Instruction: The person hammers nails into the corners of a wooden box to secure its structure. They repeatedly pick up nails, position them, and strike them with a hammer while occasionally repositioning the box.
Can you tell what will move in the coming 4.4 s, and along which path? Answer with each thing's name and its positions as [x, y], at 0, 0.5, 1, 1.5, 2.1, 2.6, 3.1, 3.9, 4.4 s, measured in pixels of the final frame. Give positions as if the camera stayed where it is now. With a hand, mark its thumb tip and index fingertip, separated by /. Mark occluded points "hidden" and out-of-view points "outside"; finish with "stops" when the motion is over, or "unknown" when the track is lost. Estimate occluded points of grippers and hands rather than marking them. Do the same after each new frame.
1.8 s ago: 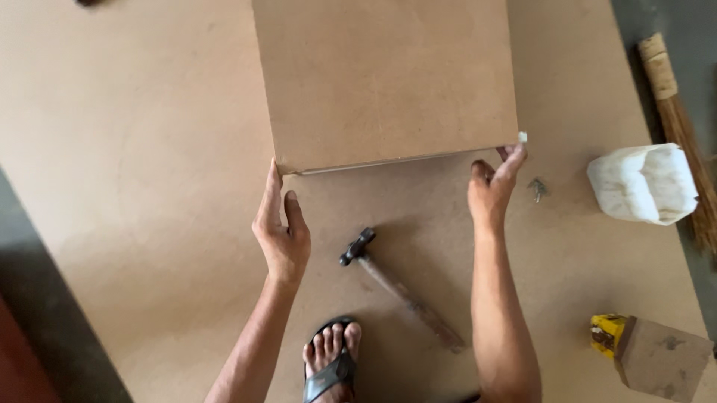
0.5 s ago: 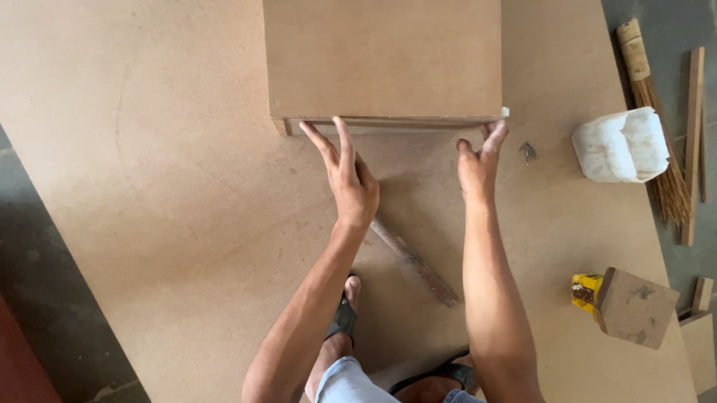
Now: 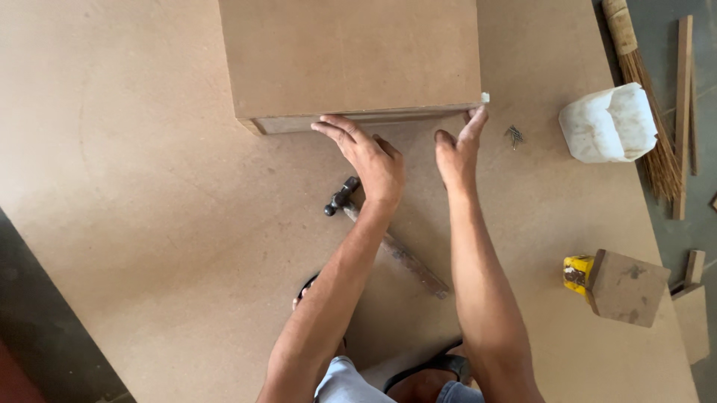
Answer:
wooden box: [354, 62] [312, 57] [354, 43] [347, 18] stops
ball-peen hammer: [389, 242] [389, 242] [389, 242] [389, 242] [389, 242] [389, 242] [389, 242] [453, 204] [480, 176]
small nail: hidden hidden hidden hidden hidden [436, 165] [425, 166] [419, 94] [424, 96]
left hand: [371, 138]/[320, 118] [383, 171]/[373, 153] [384, 166]/[376, 180] [404, 155]/[417, 134] [419, 169]/[429, 147] [429, 176]/[429, 151] [422, 167]/[423, 162] [421, 89]/[421, 88] [423, 94]/[424, 90]
right hand: [443, 135]/[482, 99] [417, 162]/[427, 131] [407, 134]/[454, 106] [517, 134]/[531, 119] [521, 135]/[523, 131] [452, 161]/[451, 157] [431, 170]/[428, 163] [451, 188]/[444, 191] [473, 177]/[482, 171]

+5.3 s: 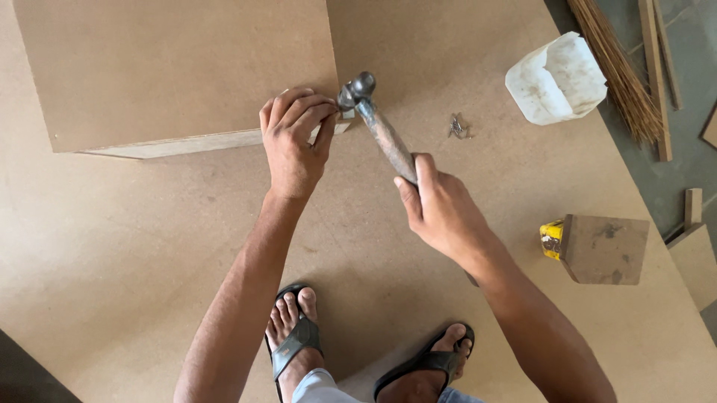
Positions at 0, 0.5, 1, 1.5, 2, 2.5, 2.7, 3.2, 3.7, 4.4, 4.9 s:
ball-peen hammer: [401, 162] [392, 172] [403, 179] [383, 176] [402, 182] [383, 180] [397, 190] [378, 182] [397, 171] [404, 190] [390, 191]
left hand: [335, 112]/[333, 107] [306, 161]/[312, 124] [304, 163]/[311, 123] [305, 163]/[315, 127] [304, 164]/[315, 126] [302, 165]/[313, 127] [303, 165]/[312, 127] [300, 167]/[311, 128] [309, 158]/[307, 121] [297, 130]/[251, 94] [63, 175]/[17, 167]
right hand: [396, 182]/[412, 165] [393, 192]/[408, 173] [391, 194]/[407, 178] [383, 191]/[398, 177] [387, 195]/[402, 180] [381, 198]/[396, 186] [382, 195]/[398, 178] [376, 198]/[390, 181] [388, 182]/[403, 168] [396, 197]/[415, 182] [475, 147]/[488, 132]

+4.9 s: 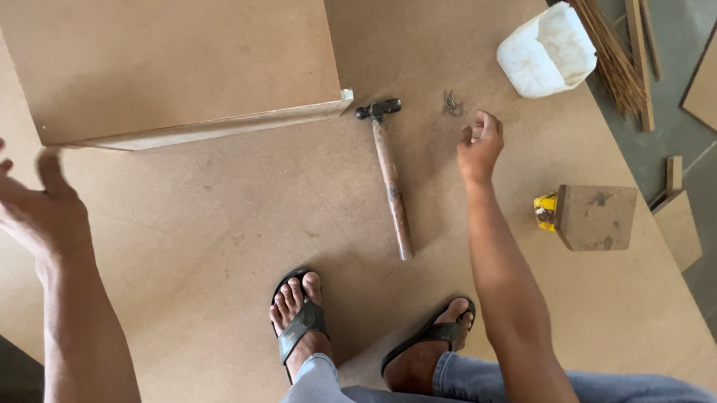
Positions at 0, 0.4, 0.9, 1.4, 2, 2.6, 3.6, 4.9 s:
wooden box: [179, 67] [171, 75] [42, 23] stops
ball-peen hammer: [390, 177] [390, 177] [390, 177] [390, 177] [372, 198] [311, 158] [282, 154] [310, 160]
small nail: hidden hidden [311, 182] [295, 196] [211, 111] [210, 109] [210, 112] [219, 116]
left hand: [54, 166]/[7, 160] [144, 169]/[87, 156] [260, 178]/[227, 152] [286, 206]/[285, 200] [202, 112]/[199, 106] [201, 115]/[196, 110] [205, 119]/[198, 116] [204, 158]/[198, 127]
right hand: [467, 127]/[479, 112] [476, 120]/[475, 113] [317, 186]/[315, 166] [305, 193]/[303, 164] [365, 175]/[369, 160] [313, 183]/[324, 167] [300, 189]/[306, 162] [311, 184]/[321, 164]

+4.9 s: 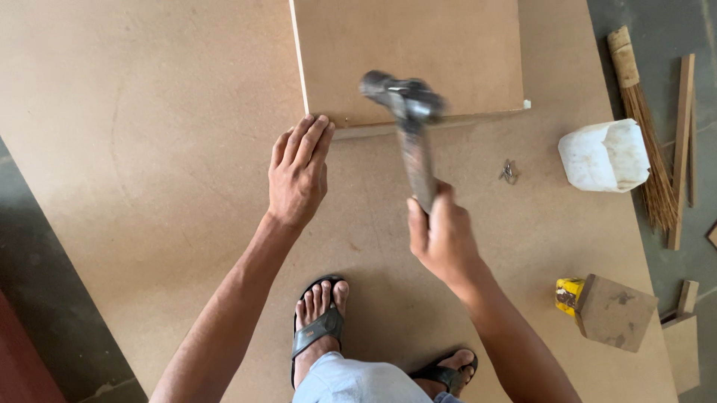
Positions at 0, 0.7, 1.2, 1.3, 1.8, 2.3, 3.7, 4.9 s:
ball-peen hammer: [421, 179] [394, 177] [400, 180] [393, 173] [401, 177] [390, 173] [396, 174] [398, 171]
left hand: [317, 151]/[327, 125] [315, 153]/[328, 125] [314, 152]/[328, 122] [314, 153]/[327, 124] [313, 152]/[328, 124] [311, 148]/[327, 122] [329, 142]/[324, 109] [295, 134]/[299, 86]
right hand: [412, 199]/[424, 185] [397, 206]/[411, 193] [396, 198]/[410, 181] [393, 200]/[406, 186] [397, 197]/[410, 182] [391, 199]/[403, 185] [392, 192]/[404, 183] [392, 191]/[403, 183]

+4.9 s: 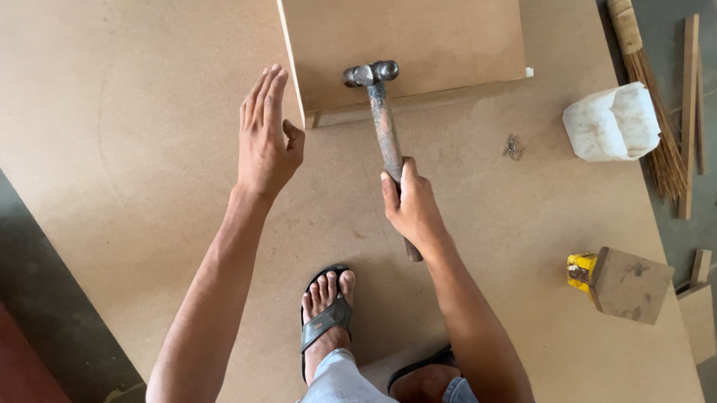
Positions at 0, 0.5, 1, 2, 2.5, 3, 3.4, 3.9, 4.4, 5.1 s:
wooden box: [403, 54] [387, 51] [388, 24] [350, 25] [360, 28] [359, 34] stops
ball-peen hammer: [390, 154] [443, 187] [446, 193] [446, 193] [446, 193] [446, 193] [446, 193] [446, 193] [450, 196] [500, 174]
small nail: hidden hidden hidden hidden hidden hidden [516, 161] [431, 174] [408, 111] [401, 94]
left hand: [281, 124]/[280, 74] [415, 116]/[403, 57] [432, 97]/[415, 52] unknown
right hand: [385, 175]/[396, 167] [428, 186]/[425, 197] [473, 117]/[512, 82] [388, 156]/[400, 144] [404, 142]/[420, 135] [525, 154]/[527, 141] [514, 161]/[519, 155] [438, 173]/[437, 168] [442, 188]/[479, 167] [495, 173]/[501, 156]

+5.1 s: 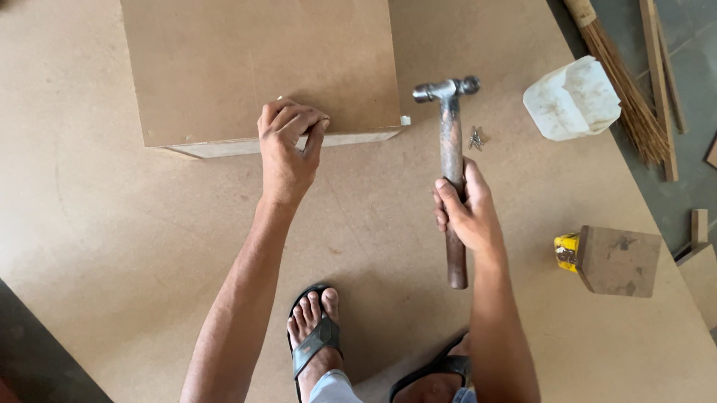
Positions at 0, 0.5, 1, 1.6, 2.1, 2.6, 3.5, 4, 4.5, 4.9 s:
ball-peen hammer: [453, 179] [399, 171] [399, 162] [400, 169] [383, 187] [391, 181] [382, 189] [389, 181] [378, 183] [379, 182]
left hand: [324, 121]/[323, 119] [323, 127]/[320, 121] [322, 127]/[320, 123] [312, 161]/[311, 139] [310, 184]/[311, 175] [307, 184]/[310, 176] [310, 181]/[312, 172] stops
right hand: [438, 183]/[443, 164] [400, 194]/[408, 169] [398, 192]/[411, 172] [398, 198]/[413, 181] [381, 210]/[394, 196] [381, 208]/[394, 194] [383, 206]/[398, 191] [381, 204]/[393, 187] [378, 204]/[391, 188] [375, 205]/[388, 194]

